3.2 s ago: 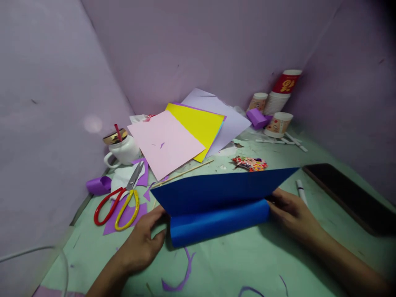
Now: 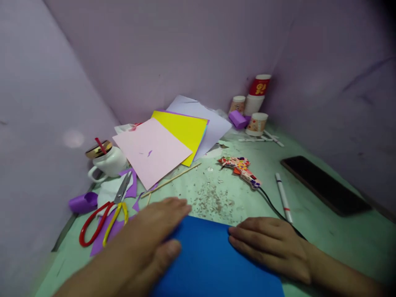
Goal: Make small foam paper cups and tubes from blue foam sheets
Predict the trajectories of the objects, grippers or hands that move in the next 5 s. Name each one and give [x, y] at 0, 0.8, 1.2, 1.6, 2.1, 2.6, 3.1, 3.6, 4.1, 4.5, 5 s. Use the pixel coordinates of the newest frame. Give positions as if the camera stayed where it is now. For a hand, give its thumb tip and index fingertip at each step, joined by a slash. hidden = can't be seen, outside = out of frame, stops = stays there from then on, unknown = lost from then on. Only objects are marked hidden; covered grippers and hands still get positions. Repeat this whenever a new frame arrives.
partly rolled blue foam sheet: [213, 262] [215, 255] [227, 182] [209, 200] [174, 177] [172, 169] [149, 155] [149, 158] [183, 174] [186, 177] [180, 175]
right hand: [254, 251]/[229, 245] [255, 245]/[234, 236] [245, 209]/[235, 209] [224, 237]/[223, 239] [242, 216]/[234, 209] [241, 230]/[232, 233] [247, 291]/[228, 243] unknown

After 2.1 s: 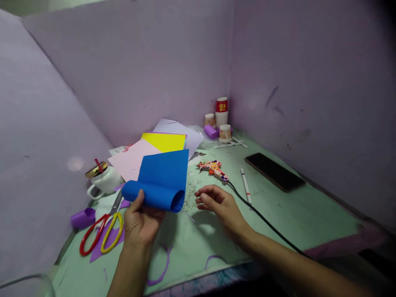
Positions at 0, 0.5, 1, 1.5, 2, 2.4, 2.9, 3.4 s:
partly rolled blue foam sheet: [159, 181] [156, 175] [138, 167] [137, 168] [165, 177] [168, 180] [165, 181] [169, 178]
left hand: [146, 191]/[144, 182] [143, 187]/[139, 177] [118, 179]/[119, 170] [116, 180]/[116, 168] [150, 188]/[150, 177] [156, 190]/[156, 180] [150, 187]/[151, 179] [157, 188]/[157, 178]
right hand: [200, 195]/[199, 195] [200, 205]/[196, 209] [207, 246]/[197, 220] unknown

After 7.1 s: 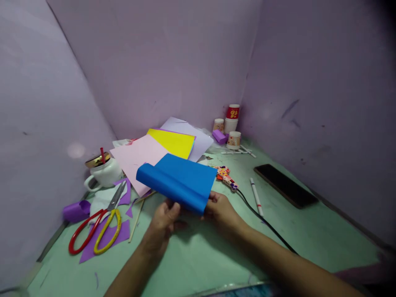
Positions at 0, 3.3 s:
partly rolled blue foam sheet: [179, 181] [186, 189]
left hand: [178, 201]/[180, 195] [138, 213]/[139, 198]
right hand: [194, 206]/[192, 198] [199, 217]/[190, 212]

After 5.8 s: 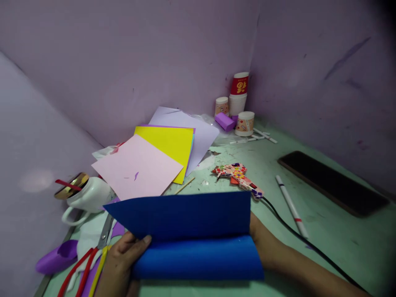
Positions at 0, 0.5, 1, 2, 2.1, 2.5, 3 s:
partly rolled blue foam sheet: [192, 233] [190, 227] [210, 187] [194, 195] [193, 200] [191, 218] [182, 220]
scissors with red and yellow handles: [97, 254] [97, 254] [95, 258] [95, 256] [95, 255] [77, 287] [77, 287]
left hand: [155, 233]/[152, 227] [151, 228]/[147, 227] [94, 279]/[91, 267] unknown
right hand: [223, 254]/[224, 250] [219, 262]/[222, 259] [228, 209]/[218, 201] [221, 223]/[226, 229] [221, 227]/[229, 233] [225, 241]/[236, 242] [218, 233]/[212, 229]

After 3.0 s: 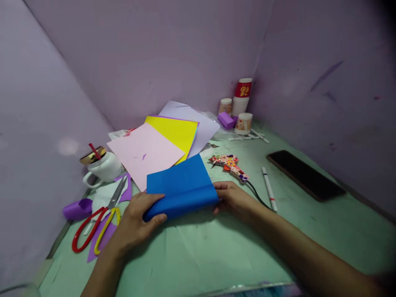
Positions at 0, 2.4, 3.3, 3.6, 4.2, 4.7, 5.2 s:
partly rolled blue foam sheet: [181, 188] [204, 153] [208, 143] [214, 146] [194, 181] [198, 192] [241, 143]
scissors with red and yellow handles: [106, 214] [99, 220] [159, 210] [158, 204] [146, 185] [152, 183] [171, 202]
left hand: [166, 213]/[165, 197] [131, 226]/[124, 207] [169, 210]/[168, 209] [175, 200]/[168, 195] [164, 176]/[162, 175] [168, 175]/[167, 172] [174, 201]/[176, 193]
right hand: [208, 198]/[203, 197] [213, 182]/[213, 169] [222, 176]/[220, 159] [218, 177]/[216, 168] [199, 220]/[196, 211] [213, 195]/[204, 184] [247, 155]/[242, 143]

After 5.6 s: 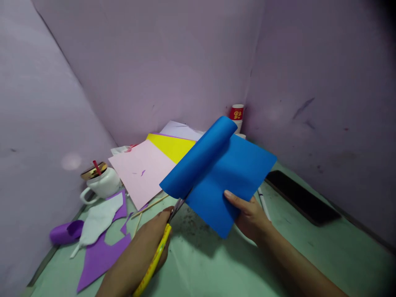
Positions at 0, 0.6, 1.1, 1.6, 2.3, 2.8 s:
left hand: [166, 231]/[178, 213] [165, 231]/[176, 206] [165, 233]/[177, 207] [160, 236]/[173, 213] [172, 227]/[180, 223] [172, 231]/[181, 222]

